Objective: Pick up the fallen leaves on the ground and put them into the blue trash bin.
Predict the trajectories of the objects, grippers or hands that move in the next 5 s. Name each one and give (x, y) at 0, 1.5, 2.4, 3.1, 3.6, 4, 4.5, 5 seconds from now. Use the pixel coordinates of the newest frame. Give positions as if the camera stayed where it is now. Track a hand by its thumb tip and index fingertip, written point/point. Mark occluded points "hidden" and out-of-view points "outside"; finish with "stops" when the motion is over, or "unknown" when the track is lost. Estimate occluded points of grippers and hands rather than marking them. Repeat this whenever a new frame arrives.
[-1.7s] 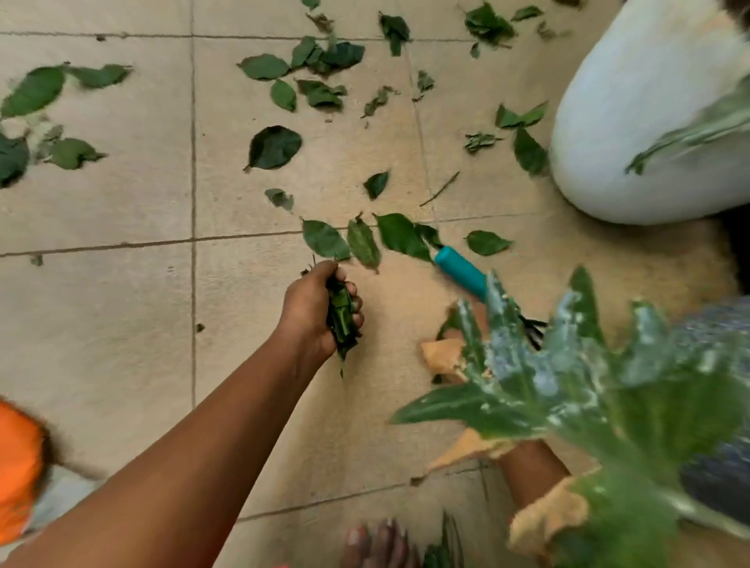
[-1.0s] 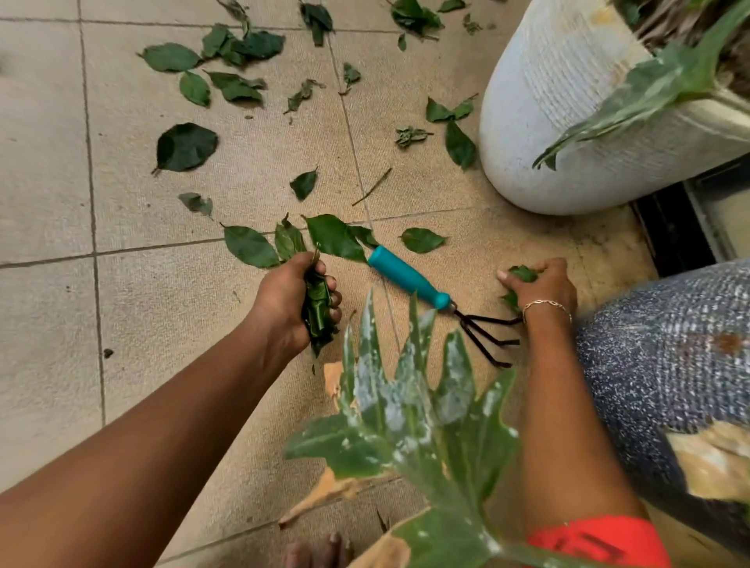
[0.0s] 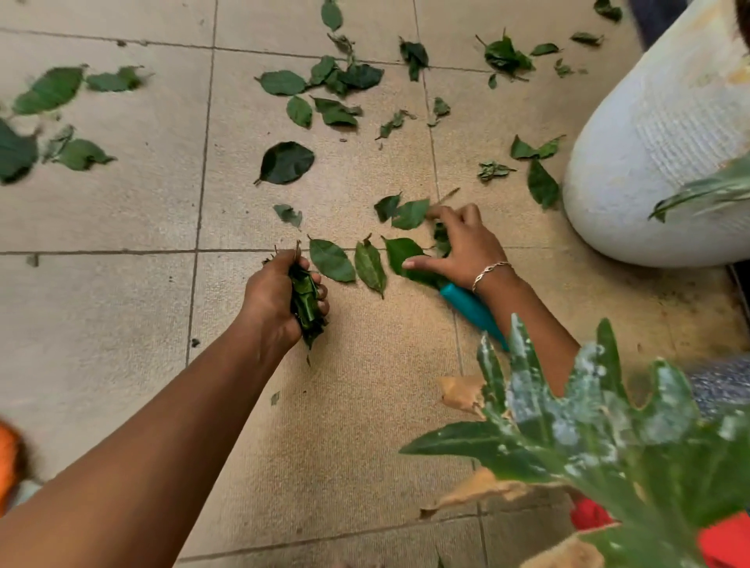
bunch of dark green leaves: (306, 302) (219, 299) (246, 325) (265, 328) (264, 304) (328, 259) (332, 266) (334, 268)
handful of green leaves: (441, 240) (292, 280) (339, 326) (342, 328) (339, 243) (458, 211) (519, 220) (497, 171)
left hand: (302, 254)/(305, 266) (216, 252)/(211, 262) (242, 276)/(242, 289) (260, 277)/(268, 290) (259, 253)/(263, 267) (325, 217)/(332, 228) (336, 225)/(341, 238) (338, 226)/(342, 239)
right hand: (402, 265)/(427, 212) (270, 255)/(274, 253) (292, 292)/(326, 286) (312, 326)/(333, 313) (318, 245)/(320, 233) (448, 169)/(457, 166) (529, 183)/(537, 191) (463, 169)/(491, 167)

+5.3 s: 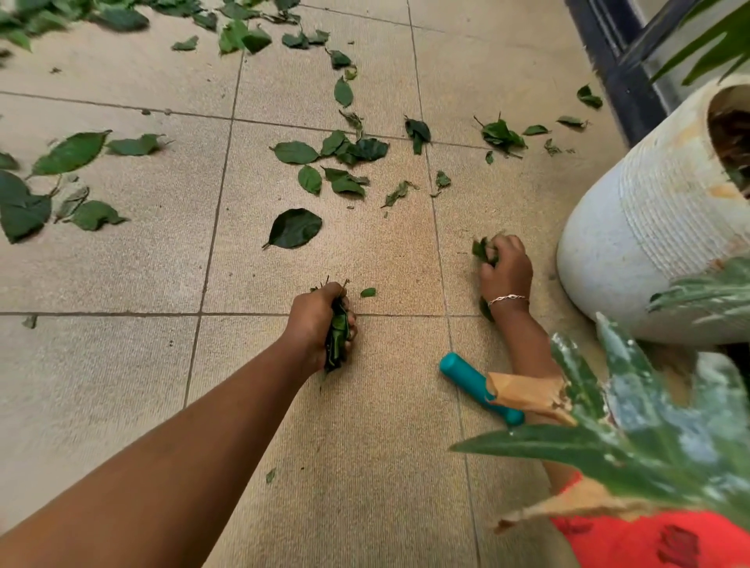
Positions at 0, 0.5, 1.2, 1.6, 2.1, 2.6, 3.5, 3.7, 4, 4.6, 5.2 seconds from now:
bunch of dark green leaves: (337, 333) (338, 333) (319, 346) (277, 333) (161, 366) hidden hidden hidden hidden hidden outside
handful of green leaves: (484, 258) (501, 275) (399, 308) (420, 308) (318, 358) hidden hidden hidden hidden outside outside
left hand: (341, 291)/(346, 306) (342, 293)/(346, 307) (314, 307)/(317, 323) (270, 286)/(269, 301) (105, 301)/(78, 316) unknown
right hand: (490, 262)/(484, 258) (503, 250)/(501, 245) (367, 296)/(371, 289) (384, 285)/(385, 284) (304, 268)/(255, 317) unknown

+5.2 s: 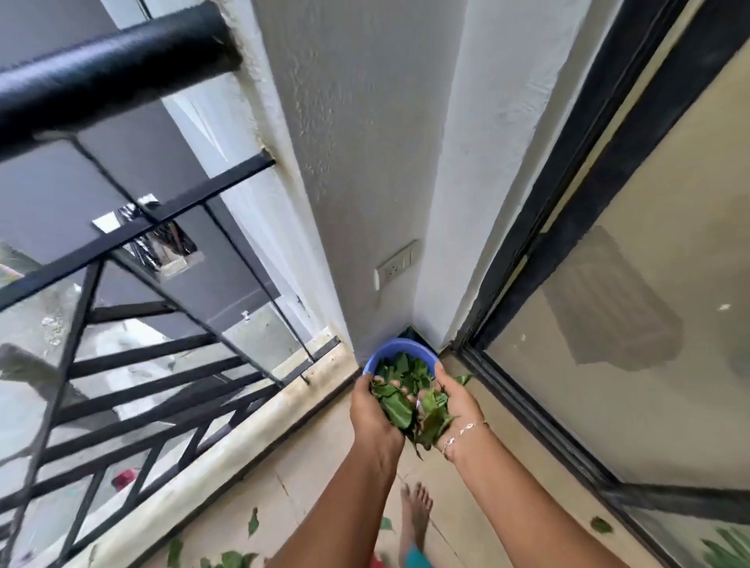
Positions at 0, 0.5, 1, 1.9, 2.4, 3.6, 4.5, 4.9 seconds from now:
bunch of dark green leaves: (395, 405) (394, 385) (399, 377) (399, 377) hidden hidden hidden hidden
handful of green leaves: (434, 413) (413, 390) (413, 384) (413, 384) hidden hidden hidden hidden
left hand: (373, 372)/(385, 382) (382, 358)/(393, 359) (406, 363)/(400, 367) (536, 566)/(537, 526) outside unknown
right hand: (429, 364)/(403, 379) (420, 357)/(411, 360) (433, 362)/(429, 370) outside outside unknown

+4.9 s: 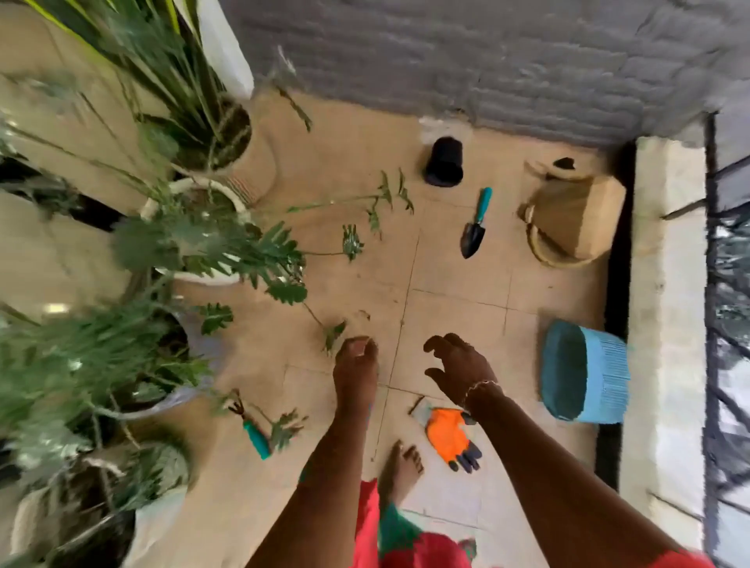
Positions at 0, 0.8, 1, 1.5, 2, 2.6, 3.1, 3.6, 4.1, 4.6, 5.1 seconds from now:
left hand: (373, 340)/(372, 339) (349, 320)/(348, 317) (348, 328)/(346, 326) (367, 325)/(363, 315) (386, 352)/(390, 349) (457, 410)/(454, 420) (492, 521)/(480, 537) outside outside outside outside
right hand: (428, 366)/(425, 343) (372, 315)/(357, 309) (374, 315)/(363, 311) (402, 332)/(400, 329) (427, 352)/(432, 347) (465, 468)/(474, 468) outside outside outside outside outside

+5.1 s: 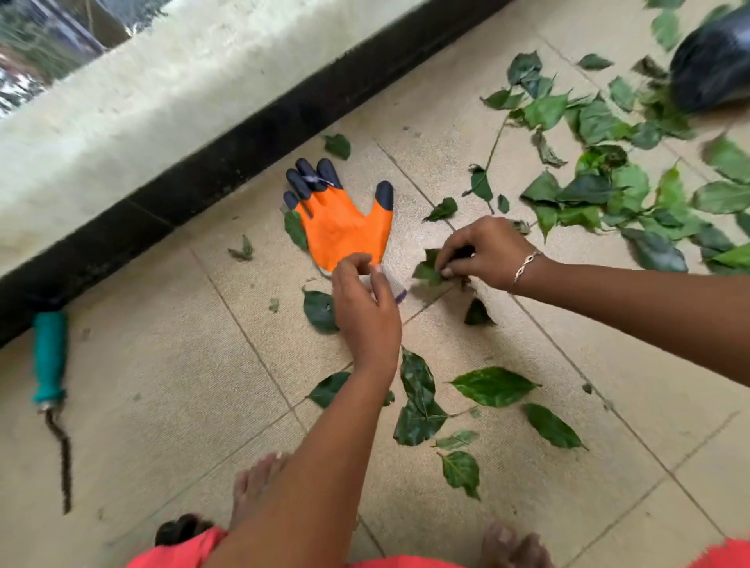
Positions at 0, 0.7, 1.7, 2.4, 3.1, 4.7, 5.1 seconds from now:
small bundle of green leaves: (431, 268) (399, 268) (427, 396) (484, 346) (472, 360) (263, 366) (229, 346)
left hand: (377, 262)/(374, 260) (409, 246)/(417, 264) (425, 358)/(430, 341) (464, 308)/(473, 317) (453, 328)/(470, 328) (277, 315)/(303, 331) (258, 302)/(256, 319)
right hand: (443, 269)/(432, 261) (442, 285)/(423, 209) (480, 494)/(449, 411) (509, 330)/(485, 313) (520, 362)/(500, 339) (306, 329)/(294, 321) (345, 341)/(313, 323)

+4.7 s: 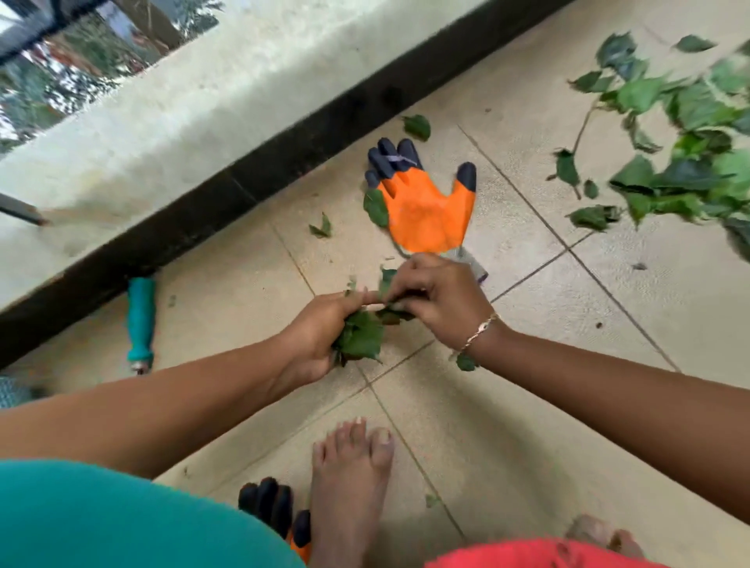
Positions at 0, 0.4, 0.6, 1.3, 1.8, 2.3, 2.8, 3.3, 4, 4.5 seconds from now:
small bundle of green leaves: (360, 335) (321, 316) (306, 254) (351, 296) (356, 290) (369, 219) (403, 169) (329, 204) (348, 207) (362, 210)
orange gardening glove: (427, 215) (427, 215) (427, 215) (427, 215) (427, 215) (427, 214) (427, 215) (425, 190) (431, 247) (431, 247)
left hand: (364, 289)/(388, 307) (342, 277)/(338, 293) (325, 241)/(314, 211) (369, 289)/(364, 277) (378, 436)/(393, 483) (388, 213)/(377, 192) (401, 158)/(417, 145) (338, 200)/(333, 198) (368, 214)/(364, 227) (368, 153)/(385, 168)
right hand: (396, 304)/(385, 295) (419, 321)/(389, 302) (414, 329)/(412, 324) (449, 297)/(434, 295) (385, 266)/(378, 262) (426, 270)/(427, 229) (428, 272)/(426, 233) (465, 208)/(462, 195) (442, 156)/(428, 148) (417, 148)/(406, 131)

